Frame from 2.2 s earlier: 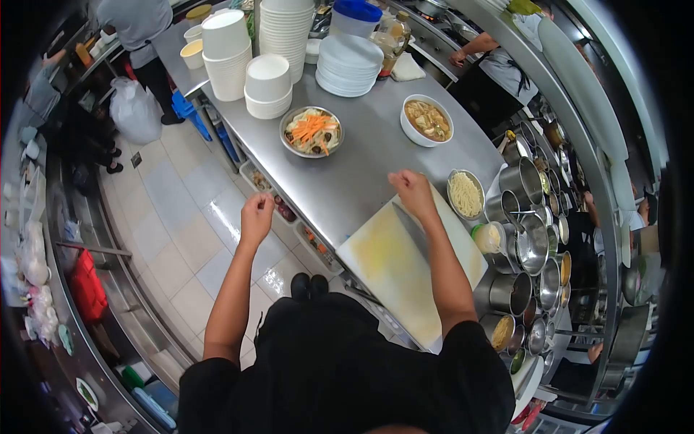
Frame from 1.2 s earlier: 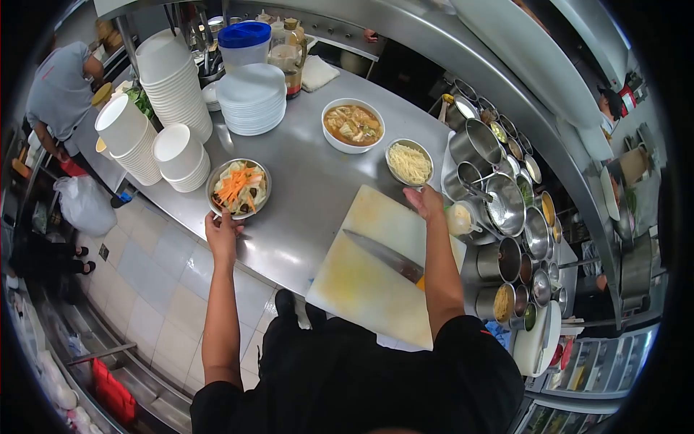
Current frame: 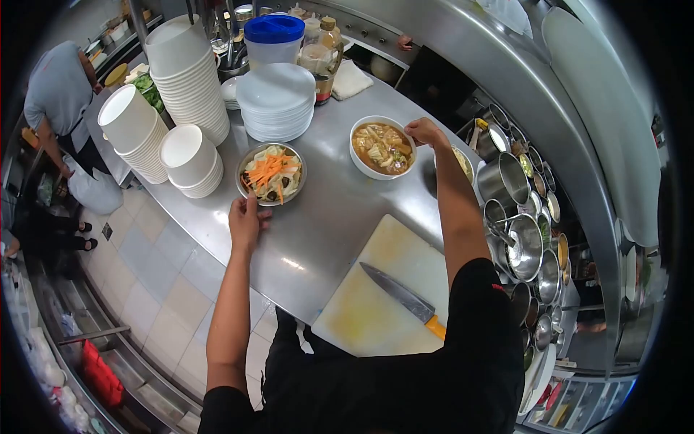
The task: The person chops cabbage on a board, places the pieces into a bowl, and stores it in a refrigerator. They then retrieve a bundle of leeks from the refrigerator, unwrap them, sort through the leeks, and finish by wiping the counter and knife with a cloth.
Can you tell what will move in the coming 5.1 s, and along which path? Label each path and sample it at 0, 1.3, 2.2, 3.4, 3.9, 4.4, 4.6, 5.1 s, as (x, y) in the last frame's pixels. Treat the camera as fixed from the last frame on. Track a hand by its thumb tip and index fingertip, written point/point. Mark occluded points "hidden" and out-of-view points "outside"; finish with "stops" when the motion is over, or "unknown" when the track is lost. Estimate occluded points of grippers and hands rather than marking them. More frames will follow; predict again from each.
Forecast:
steel bowl of mixed vegetables with carrot strips: (271, 174) (286, 287) (390, 171) stops
white bowl of soup: (383, 148) (271, 191) (279, 178) stops
large round white plate: hidden hidden hidden (247, 198) (243, 219) (239, 239) (238, 276) (277, 395)
left hand: (252, 191)/(253, 199) (252, 296)/(258, 298) (376, 178)/(376, 188) (263, 414)/(259, 410) unknown
right hand: (404, 126)/(402, 129) (314, 188)/(314, 193) (435, 298)/(430, 299) (254, 207)/(260, 213) unknown

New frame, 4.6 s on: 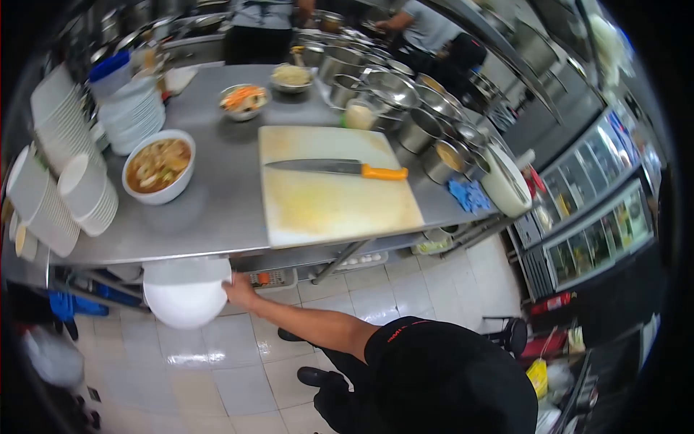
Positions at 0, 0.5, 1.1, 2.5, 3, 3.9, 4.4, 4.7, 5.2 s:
large round white plate: (186, 289) (324, 362) (521, 273) (537, 143) (503, 141) stops
left hand: outside/(304, 433) (288, 424)/(283, 417) (375, 351)/(375, 360) (475, 265)/(467, 268) (522, 254)/(516, 259) (529, 172)/(526, 172) (523, 170)/(521, 171) (522, 170)/(521, 171) (532, 171)/(532, 172)
right hand: (224, 277)/(222, 271) (360, 339)/(348, 333) (524, 270)/(515, 265) (538, 151)/(535, 150) (505, 145)/(501, 145) (520, 154)/(519, 155) (519, 157)/(519, 157) (519, 157)/(519, 157) (529, 158)/(529, 159)

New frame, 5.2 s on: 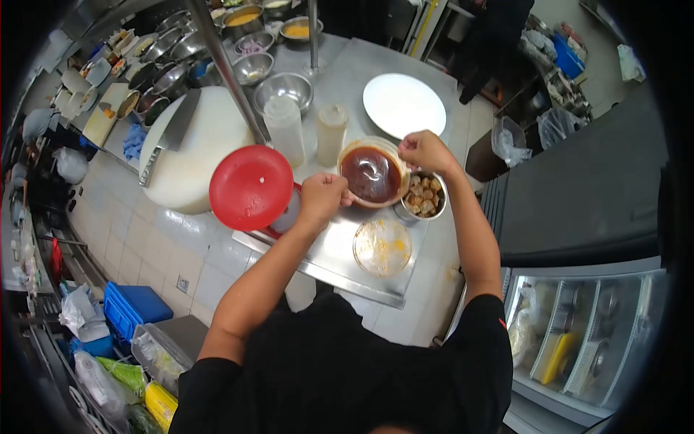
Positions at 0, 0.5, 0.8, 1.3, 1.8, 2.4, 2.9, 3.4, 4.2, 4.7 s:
clear plastic tub of red sauce: (372, 174) (346, 196) (188, 207) (85, 174) (83, 127) (112, 74) (129, 68) stops
left hand: (345, 178)/(345, 182) (298, 191)/(302, 194) (150, 203)/(153, 206) (72, 183)/(75, 184) (72, 138)/(73, 139) (102, 78)/(103, 79) (119, 69)/(119, 71) (105, 75)/(110, 72) (83, 176)/(89, 176) (91, 222)/(94, 224)
right hand: (403, 152)/(404, 155) (401, 162)/(409, 170) (233, 161)/(240, 163) (92, 143)/(95, 143) (91, 106)/(91, 106) (122, 60)/(123, 60) (140, 55)/(141, 55) (107, 61)/(112, 58) (147, 144)/(156, 140) (100, 165)/(102, 163)

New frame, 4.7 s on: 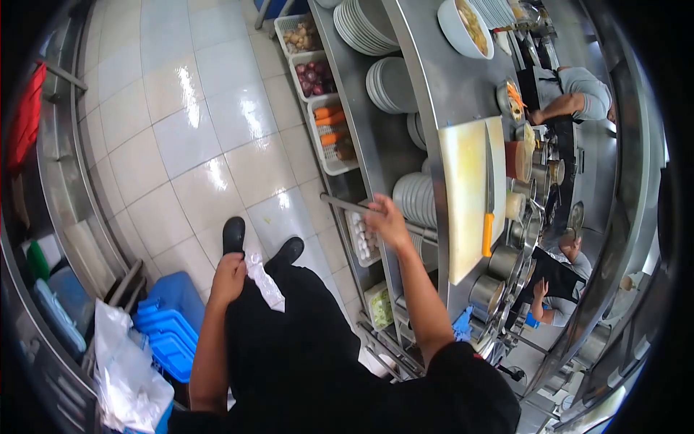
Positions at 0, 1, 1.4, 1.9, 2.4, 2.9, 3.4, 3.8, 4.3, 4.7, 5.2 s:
white oval dish: hidden hidden (383, 134) (491, 185) (512, 112) (508, 87) stops
blue cloth: (463, 324) (463, 324) (463, 324) (463, 324) (463, 324) (463, 324) (463, 324) (463, 324) (457, 327) (465, 304) (470, 281)
left hand: (243, 262)/(242, 263) (213, 245)/(207, 237) (204, 224)/(188, 204) (385, 64)/(384, 67) (413, 33)/(410, 13) (414, 8)/outside (451, 69)/(443, 77) (503, 161)/(482, 165) (447, 307)/(452, 296) (466, 311)/(461, 294) (465, 290)/(468, 277)
right hand: (373, 206)/(374, 201) (405, 128)/(395, 131) (383, 163)/(379, 160) (485, 214)/(473, 210) (509, 139)/(502, 133) (504, 108)/(499, 104) (523, 112)/(519, 108) (510, 291)/(495, 294) (461, 326)/(465, 329) (486, 313)/(491, 304) (481, 283)/(488, 276)

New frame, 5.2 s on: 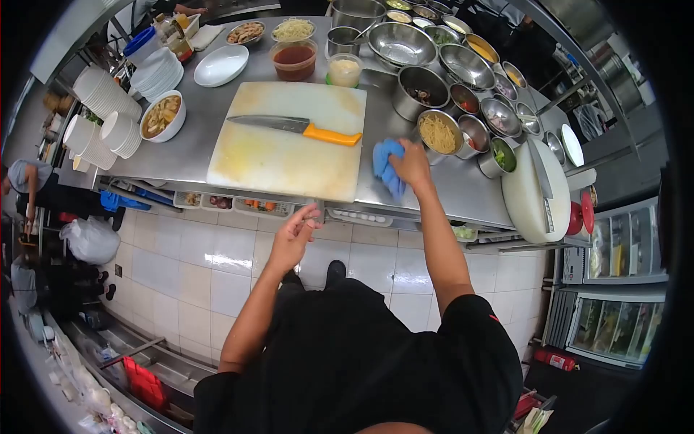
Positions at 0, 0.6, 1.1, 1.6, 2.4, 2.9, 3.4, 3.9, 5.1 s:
blue cloth: (389, 165) (292, 214) (237, 222) (246, 226) (249, 94) (311, 146) (244, 129) (328, 173) (397, 159)
chef's knife with orange handle: (295, 126) (288, 125) (282, 143) (227, 204) (387, 161) (397, 132) (315, 106) stops
left hand: (314, 221)/(318, 204) (259, 205)/(292, 184) (216, 220)/(234, 202) (249, 208)/(245, 201) (248, 93)/(235, 77) (306, 151)/(317, 136) (237, 137)/(241, 119) (322, 177)/(335, 175) (230, 115)/(230, 123)
right hand: (389, 157)/(392, 141) (312, 155)/(315, 140) (299, 183)/(304, 175) (270, 243)/(270, 230) (393, 215)/(398, 213) (400, 187)/(405, 186) (330, 131)/(335, 121) (316, 184)/(329, 164) (355, 141)/(354, 131)

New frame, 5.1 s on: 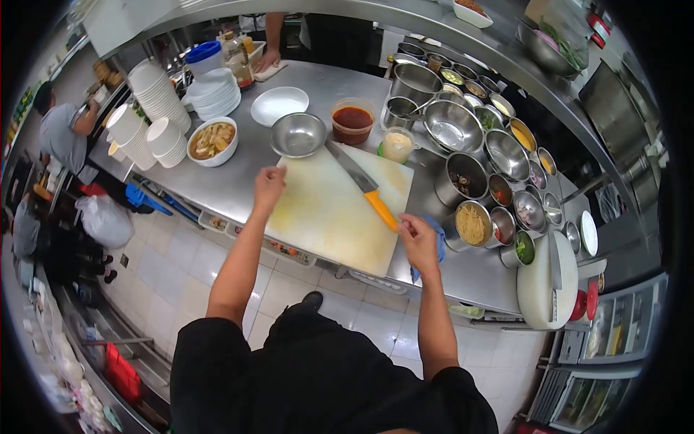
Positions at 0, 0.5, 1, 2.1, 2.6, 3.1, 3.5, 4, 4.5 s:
empty steel bowl: (298, 135) (308, 133) (550, 220) hidden hidden hidden hidden hidden hidden
left hand: (285, 167)/(283, 175) (280, 135)/(278, 139) (534, 199)/(532, 201) unknown
right hand: (400, 226)/(401, 216) (393, 264)/(390, 268) (496, 356)/(488, 356) unknown

